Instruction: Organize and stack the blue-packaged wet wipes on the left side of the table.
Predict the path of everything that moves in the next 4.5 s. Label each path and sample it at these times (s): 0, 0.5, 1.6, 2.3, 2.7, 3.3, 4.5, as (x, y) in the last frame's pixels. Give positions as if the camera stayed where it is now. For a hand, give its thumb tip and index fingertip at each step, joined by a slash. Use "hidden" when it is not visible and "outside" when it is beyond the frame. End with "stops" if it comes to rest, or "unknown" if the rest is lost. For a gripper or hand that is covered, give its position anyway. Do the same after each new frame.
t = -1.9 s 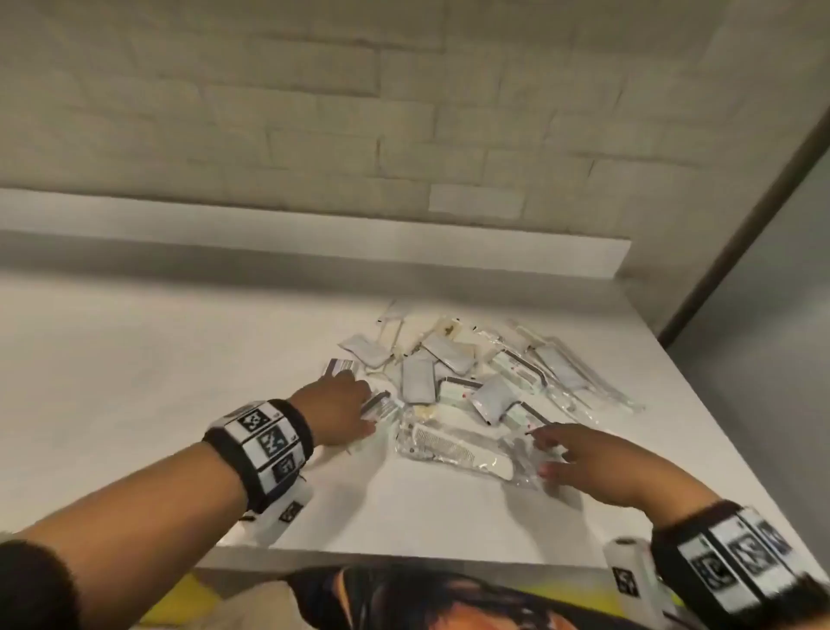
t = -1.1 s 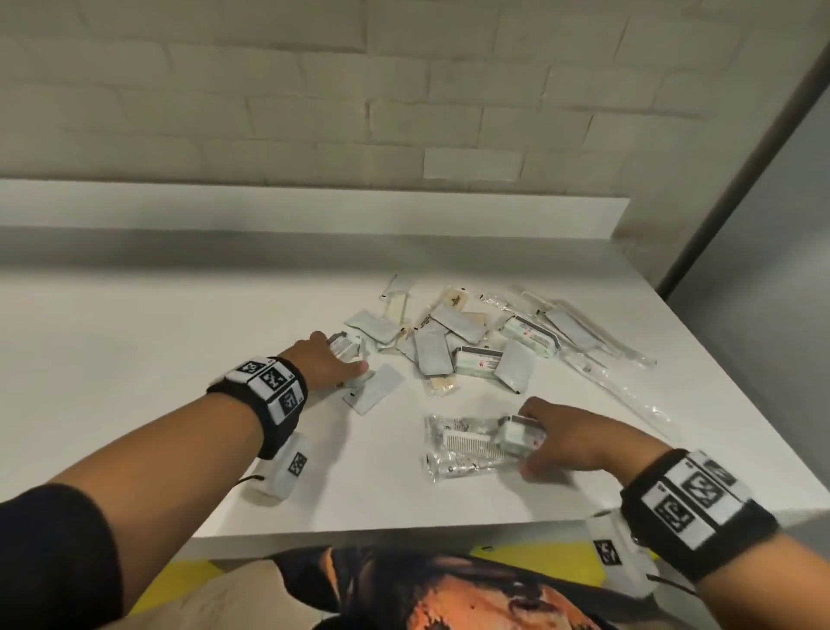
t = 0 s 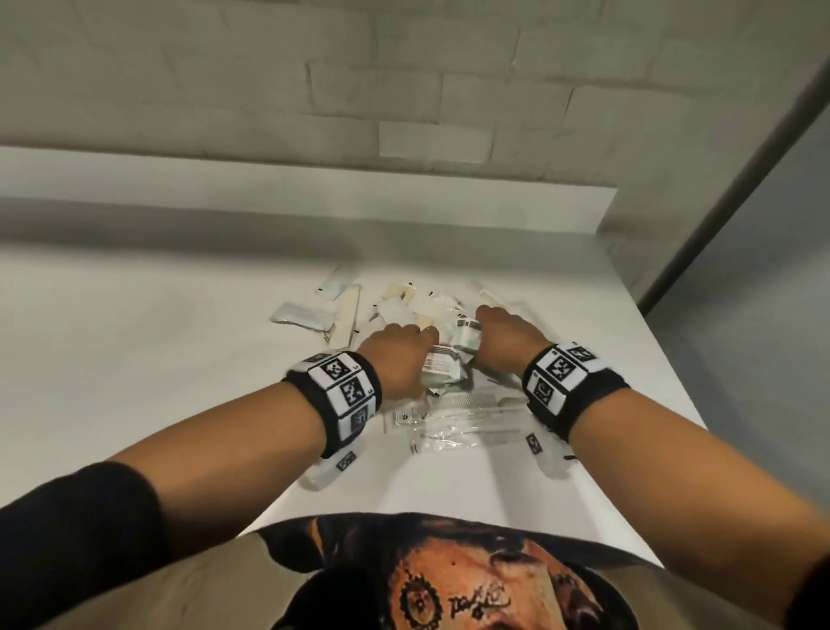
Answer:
teal wet wipes pack: (441, 366) (311, 283) (153, 311) (152, 348) (147, 352) (140, 375) (137, 395)
teal wet wipes pack: (467, 334) (453, 371) (212, 345) (233, 369) (252, 371) (210, 350) (203, 365)
teal wet wipes pack: (449, 368) (423, 400) (111, 421) (71, 380) (71, 380) (71, 380) (149, 330)
left hand: (423, 387)/(431, 346) (324, 319)/(300, 279) (170, 318)/(174, 300) (172, 341)/(191, 337) (169, 352)/(190, 342) (168, 375)/(197, 332) (181, 363)/(187, 314)
right hand: (468, 359)/(476, 329) (451, 408)/(450, 383) (218, 456)/(186, 374) (275, 299)/(260, 274) (252, 387)/(256, 358) (225, 322)/(224, 315) (220, 347)/(216, 321)

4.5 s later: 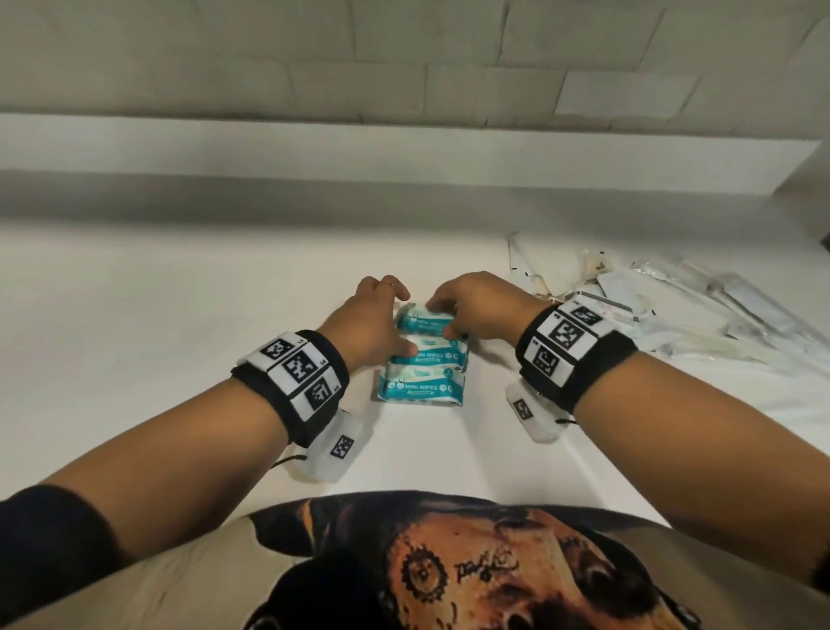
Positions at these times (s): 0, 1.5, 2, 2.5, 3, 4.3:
teal wet wipes pack: (421, 384) (421, 384) (421, 384) (421, 384) (421, 384) (414, 242)
teal wet wipes pack: (432, 352) (427, 360) (427, 360) (427, 360) (427, 360) (420, 231)
teal wet wipes pack: (425, 320) (437, 329) (445, 333) (445, 333) (445, 333) hidden
teal wet wipes pack: hidden (437, 301) (451, 305) (450, 306) (449, 305) (399, 194)
teal wet wipes pack: hidden hidden (554, 308) (509, 330) (438, 282) (396, 177)
left hand: (416, 351)/(407, 298) (424, 322)/(420, 299) (446, 312)/(431, 307) (438, 313)/(432, 307) (436, 325)/(452, 310) (406, 265)/(424, 211)
right hand: (451, 333)/(432, 305) (478, 259)/(460, 254) (569, 332)/(563, 303) (511, 337)/(518, 322) (455, 270)/(440, 273) (419, 198)/(417, 190)

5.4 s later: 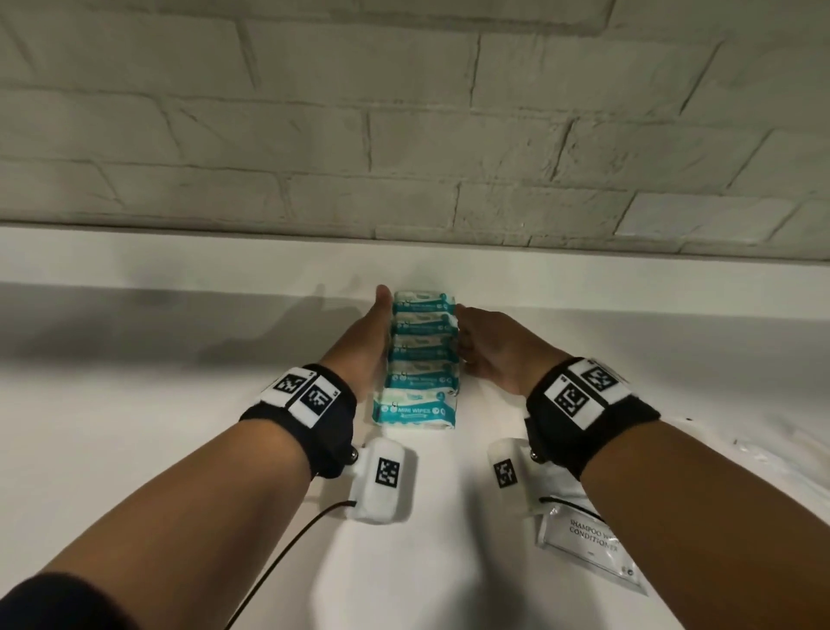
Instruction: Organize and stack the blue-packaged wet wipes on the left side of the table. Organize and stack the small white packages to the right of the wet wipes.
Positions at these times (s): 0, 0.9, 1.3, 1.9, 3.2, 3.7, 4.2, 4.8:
bunch of white shampoo sachets: hidden hidden hidden hidden (766, 597) (732, 533) (782, 596) outside
left hand: (390, 285)/(431, 329) (377, 329)/(430, 357) (376, 296)/(420, 335) (424, 291)/(407, 304) (649, 579)/(625, 487) outside/(592, 541) outside/(605, 629) outside
right hand: (455, 308)/(447, 328) (436, 435)/(441, 392) (437, 364)/(459, 321) (460, 324)/(457, 308) outside (764, 559)/(782, 529) outside/(792, 586) outside

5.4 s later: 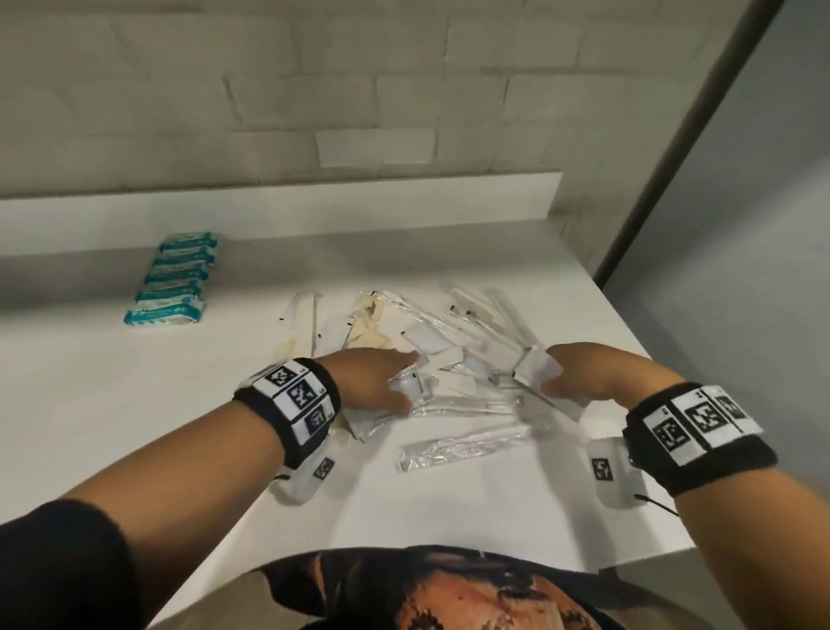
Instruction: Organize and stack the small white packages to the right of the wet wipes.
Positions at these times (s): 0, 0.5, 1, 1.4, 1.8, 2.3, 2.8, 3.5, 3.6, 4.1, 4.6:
bunch of white shampoo sachets: (536, 369) (489, 338) (493, 338) (466, 312) (406, 295) (370, 286) (299, 298) (285, 295) (283, 291) (284, 295) (241, 294)
left hand: (418, 402)/(420, 353) (430, 364)/(417, 350) (435, 370)/(423, 321) (442, 342)/(424, 341) (429, 293)/(434, 277) (385, 317)/(390, 282) (306, 314)/(316, 295) (287, 294)/(291, 282) (287, 295)/(287, 280) (281, 303)/(291, 283) (246, 273)/(283, 285)
right hand: (544, 387)/(549, 370) (488, 348)/(486, 338) (495, 350)/(489, 337) (488, 318)/(505, 318) (418, 295)/(435, 292) (435, 291)/(401, 287) (345, 360)/(371, 360) (342, 324)/(318, 333) (336, 330)/(324, 333) (289, 303)/(297, 296) (303, 280)/(286, 257)

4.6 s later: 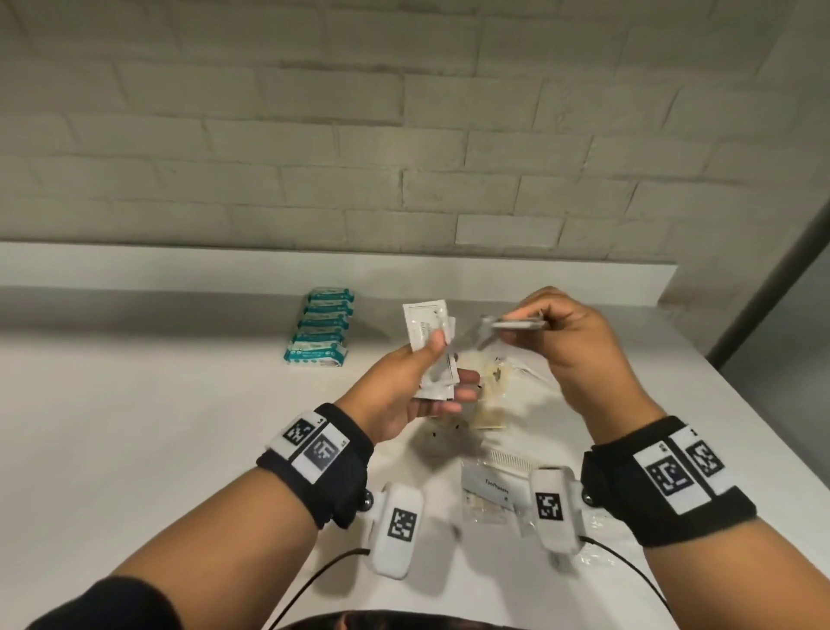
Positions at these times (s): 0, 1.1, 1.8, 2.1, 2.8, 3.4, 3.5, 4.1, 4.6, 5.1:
bunch of white shampoo sachets: (433, 348) (462, 333) (520, 328) (445, 402) (489, 370) (451, 386) (442, 403) (456, 362) (433, 368) (432, 375)
left hand: (447, 331)/(466, 344) (458, 341)/(466, 331) (444, 394)/(445, 376) (439, 420)/(444, 405) (386, 315)/(425, 334) (423, 332)/(468, 405) (434, 330)/(469, 424) (422, 339)/(444, 337) (428, 322)/(461, 337) (440, 326)/(464, 341)
right hand: (501, 342)/(497, 322) (507, 311)/(506, 294) (507, 332)/(503, 310) (458, 401)/(452, 386) (484, 374)/(491, 357) (477, 385)/(476, 367) (459, 400)/(452, 377) (464, 349)/(457, 332) (422, 344)/(427, 312) (423, 439)/(431, 288)

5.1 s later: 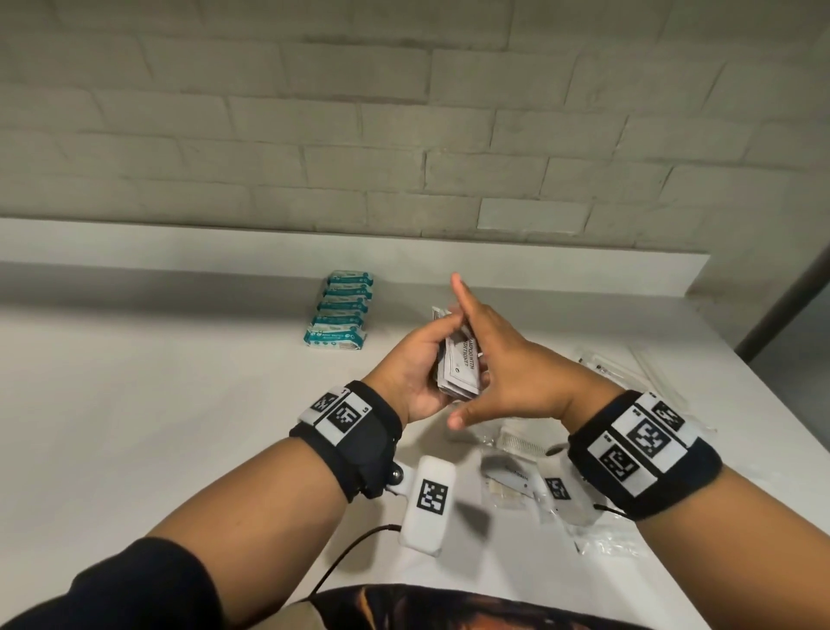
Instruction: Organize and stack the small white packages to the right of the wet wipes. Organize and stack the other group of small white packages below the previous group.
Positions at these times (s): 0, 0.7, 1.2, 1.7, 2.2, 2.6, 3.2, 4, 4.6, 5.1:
bunch of white shampoo sachets: (458, 359) (458, 349) (450, 341) (438, 305) (435, 295) (434, 284) stops
small flat white packet: hidden hidden hidden hidden (486, 390) (486, 390) (486, 390) (486, 390) (511, 409) (501, 462)
cream comb in clear wrapper: hidden hidden hidden (456, 373) (456, 373) (456, 373) (456, 373) (456, 373) (464, 386) (450, 398)
left hand: (465, 310)/(489, 326) (461, 338)/(487, 329) (438, 322)/(452, 326) (430, 283)/(423, 295) (425, 308)/(412, 284) (409, 276)/(411, 265) (409, 258)/(406, 276) (440, 292)/(446, 293) (463, 381)/(441, 381) (462, 372)/(438, 381)
right hand: (448, 422)/(460, 271) (446, 412)/(458, 266) (457, 351)/(459, 352) (445, 295)/(449, 303) (447, 308)/(453, 293) (446, 300)/(435, 278) (468, 271)/(464, 274) (470, 315)/(471, 317) (520, 426)/(511, 406) (512, 486)/(515, 451)

